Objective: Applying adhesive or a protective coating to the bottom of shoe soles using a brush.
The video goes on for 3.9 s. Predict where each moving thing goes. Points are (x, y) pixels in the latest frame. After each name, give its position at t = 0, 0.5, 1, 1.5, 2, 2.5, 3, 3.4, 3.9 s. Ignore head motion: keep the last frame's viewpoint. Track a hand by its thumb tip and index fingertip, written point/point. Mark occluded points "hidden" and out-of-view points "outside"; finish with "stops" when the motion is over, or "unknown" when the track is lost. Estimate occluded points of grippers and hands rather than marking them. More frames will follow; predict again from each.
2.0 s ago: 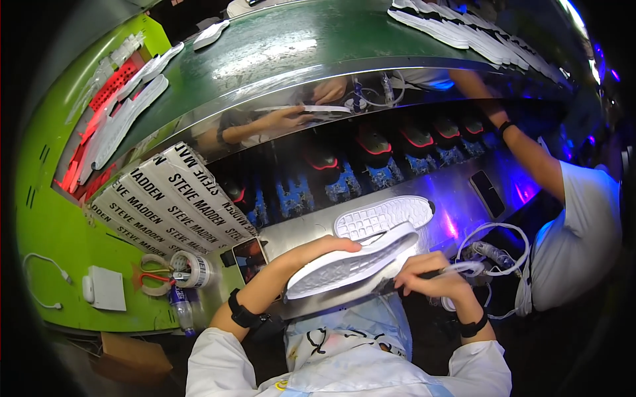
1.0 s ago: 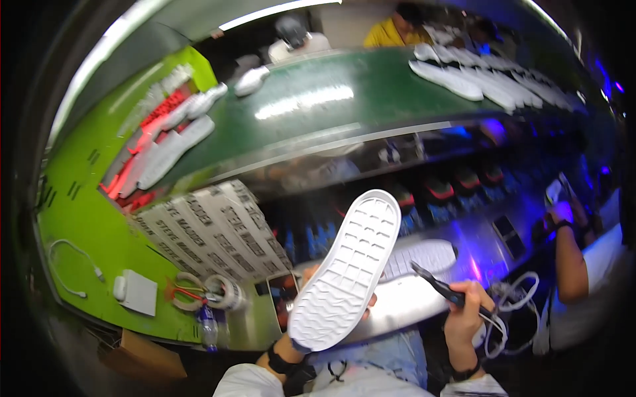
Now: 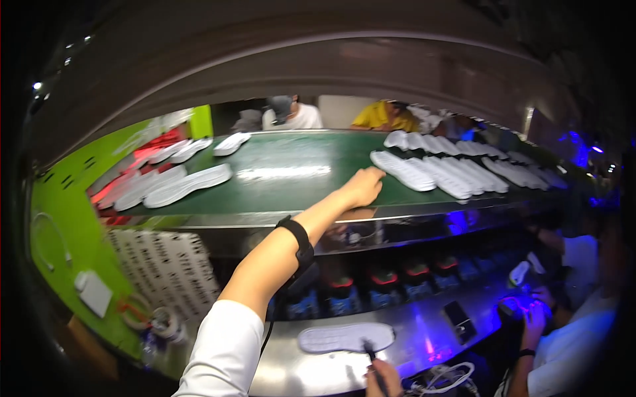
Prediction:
black brush with feed tube: (377, 369) (366, 365) (352, 381) (314, 358) (290, 382) (292, 392) (320, 373) (305, 375) (293, 392)
white shoe sole: (402, 171) (376, 179) (277, 333) (294, 360) (285, 332) (312, 373) (304, 345) (295, 342) (286, 336)
left hand: (380, 183)/(382, 176) (360, 176)/(357, 174) (247, 332)/(287, 334) (274, 354)/(298, 353) (266, 333)/(299, 338) (323, 359)/(330, 369) (286, 335)/(321, 344) (276, 339)/(311, 335) (269, 336)/(305, 337)
right hand: (382, 361)/(374, 355) (372, 357)/(367, 351) (337, 380)/(335, 369) (296, 374)/(296, 362) (280, 393)/(275, 380) outside/(286, 391) (321, 379)/(320, 367) (284, 383)/(282, 371) (295, 393)/(292, 381)

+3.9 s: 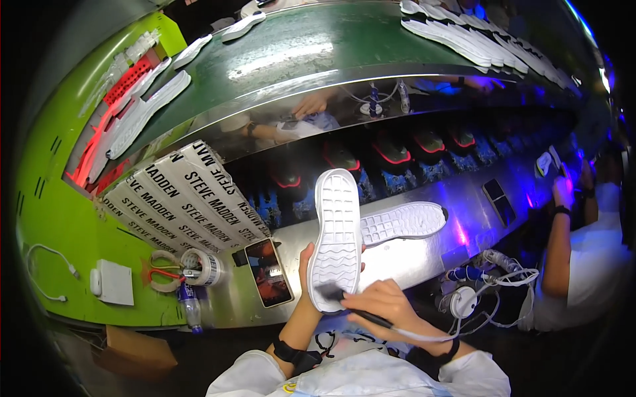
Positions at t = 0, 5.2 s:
black brush with feed tube: (358, 310) (430, 243)
white shoe sole: (336, 240) (127, 120)
white shoe sole with black tip: (446, 42) (412, 45)
left hand: (311, 244)/(351, 234) (423, 39)/(402, 28)
right hand: (360, 309)/(355, 296) (437, 244)/(431, 234)

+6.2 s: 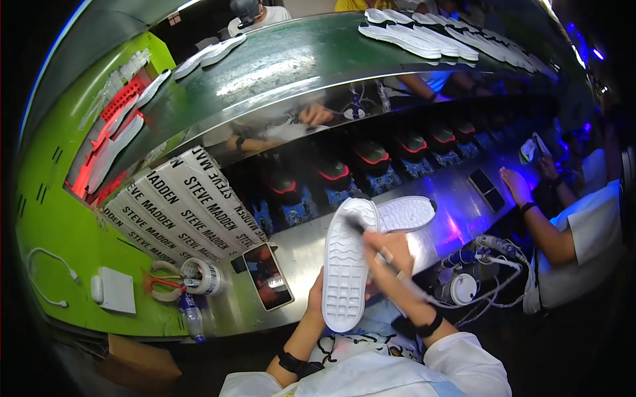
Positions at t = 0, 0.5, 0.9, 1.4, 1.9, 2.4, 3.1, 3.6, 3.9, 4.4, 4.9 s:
black brush with feed tube: (378, 249) (373, 264) (450, 285) (445, 261) (440, 258) (413, 236) (316, 262) (303, 312) (303, 323) (344, 311) (375, 288)
white shoe sole with black tip: (349, 264) (338, 269) (416, 286) (387, 269) (381, 263) (389, 250) (318, 268) (319, 259) (306, 250) (353, 282) (340, 281)
left hand: (318, 267)/(346, 260) (322, 270)/(349, 266) (407, 294)/(414, 281) (446, 306)/(463, 281) (454, 305)/(457, 276) (387, 267)/(378, 262) (288, 277)/(315, 266) (289, 273)/(314, 266) (285, 261)/(312, 253) (326, 270)/(340, 273) (321, 267)/(347, 271)
right hand: (360, 260)/(361, 245) (372, 271)/(371, 259) (459, 292)/(452, 276) (452, 267)/(439, 251) (444, 262)/(431, 247) (410, 257)/(410, 242) (321, 264)/(314, 250) (302, 295)/(292, 282) (305, 317)/(291, 310) (330, 327)/(317, 319) (365, 301)/(354, 291)

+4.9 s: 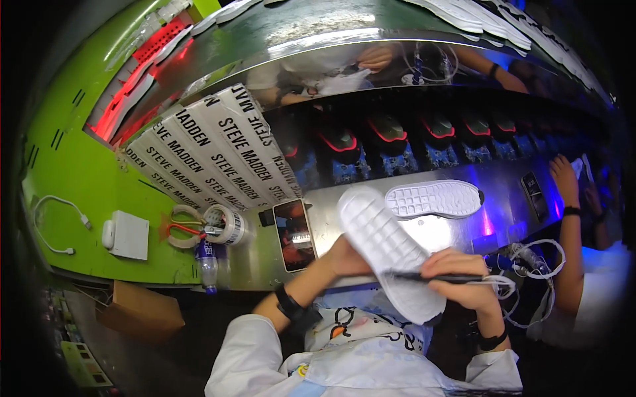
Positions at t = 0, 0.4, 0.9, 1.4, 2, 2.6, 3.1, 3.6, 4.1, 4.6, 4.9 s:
black brush with feed tube: (437, 278) (365, 292) (382, 297) (400, 294) (424, 288) (446, 264) (450, 245) (458, 227) (436, 222) (461, 216) (482, 221)
white shoe sole with black tip: (390, 255) (373, 231) (369, 218) (406, 244) (396, 262) (363, 168) (210, 57) (210, 57) (211, 48) (209, 40) (209, 40)
white shoe sole with black tip: (445, 13) (445, 13) (445, 13) (445, 13) (445, 13) (445, 13) (445, 13) (445, 13) (445, 13) (393, 14) (356, 21)
left hand: (380, 239)/(403, 249) (349, 231)/(386, 220) (345, 210)/(387, 207) (386, 225)/(408, 236) (383, 256)/(399, 244) (341, 159)/(368, 162) (360, 1)/(333, 7) (393, 4)/(362, 0) (193, 79)/(162, 67) outside/(373, 6) (348, 2)/(345, 8)
right hand: (423, 290)/(417, 277) (377, 276)/(371, 265) (372, 293)/(365, 288) (386, 301)/(379, 297) (420, 292)/(415, 292) (475, 266)/(449, 267) (447, 258)/(451, 243) (456, 237)/(458, 222) (440, 232)/(438, 218) (463, 224)/(462, 211) (483, 229)/(482, 214)

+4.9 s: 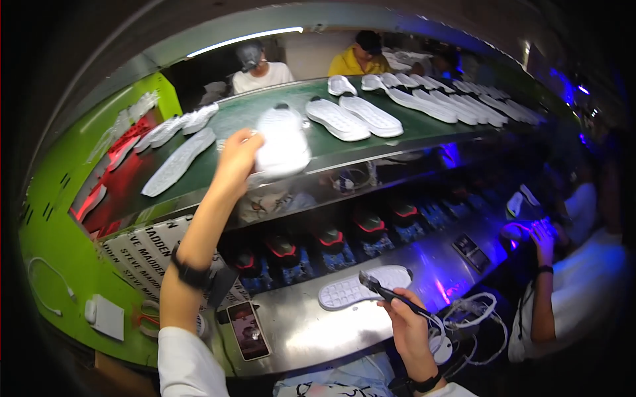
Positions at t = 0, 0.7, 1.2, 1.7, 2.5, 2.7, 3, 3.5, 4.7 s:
black brush with feed tube: (394, 297) (333, 311) (337, 309) (315, 337) (326, 372) (335, 374) (333, 347) (308, 373) (364, 350)
white shoe sole with black tip: (281, 142) (319, 332) (316, 322) (307, 311) (333, 346) (327, 354) (312, 319) (305, 311) (323, 332)
left hand: (263, 141)/(261, 147) (244, 334)/(242, 326) (296, 327)/(323, 321) (284, 317)/(311, 308) (332, 330)/(344, 336) (334, 342)/(341, 352) (293, 314)/(326, 304) (290, 304)/(318, 291) (327, 332)/(342, 317)
right hand: (395, 303)/(393, 291) (337, 316)/(333, 306) (330, 322)/(328, 315) (309, 360)/(298, 350) (328, 376)/(316, 372) (342, 375)/(331, 371) (334, 343)/(330, 333) (309, 369)/(301, 360) (346, 354)/(342, 354)

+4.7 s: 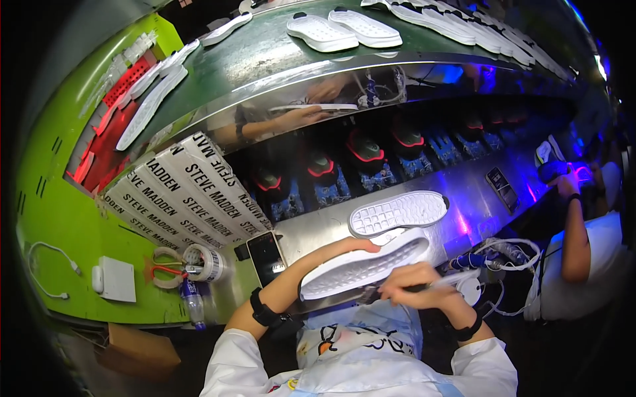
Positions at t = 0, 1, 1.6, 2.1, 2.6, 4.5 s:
black brush with feed tube: (405, 289) (412, 243) (374, 285) (334, 320) (364, 310) (374, 298)
white shoe sole with black tip: (364, 267) (155, 100) stops
white shoe sole with black tip: (322, 32) (308, 32) (339, 260) (320, 244) (365, 283) (341, 229)
left hand: (368, 267)/(384, 249) (308, 32)/(284, 41) (306, 278)/(343, 256) (302, 256)/(334, 249) (359, 262)/(368, 272) (311, 235)/(357, 220)
right hand: (386, 293)/(380, 293) (412, 254)/(415, 235) (378, 293)/(377, 278) (335, 318)/(325, 311) (363, 322)/(349, 318) (358, 291)/(352, 293)

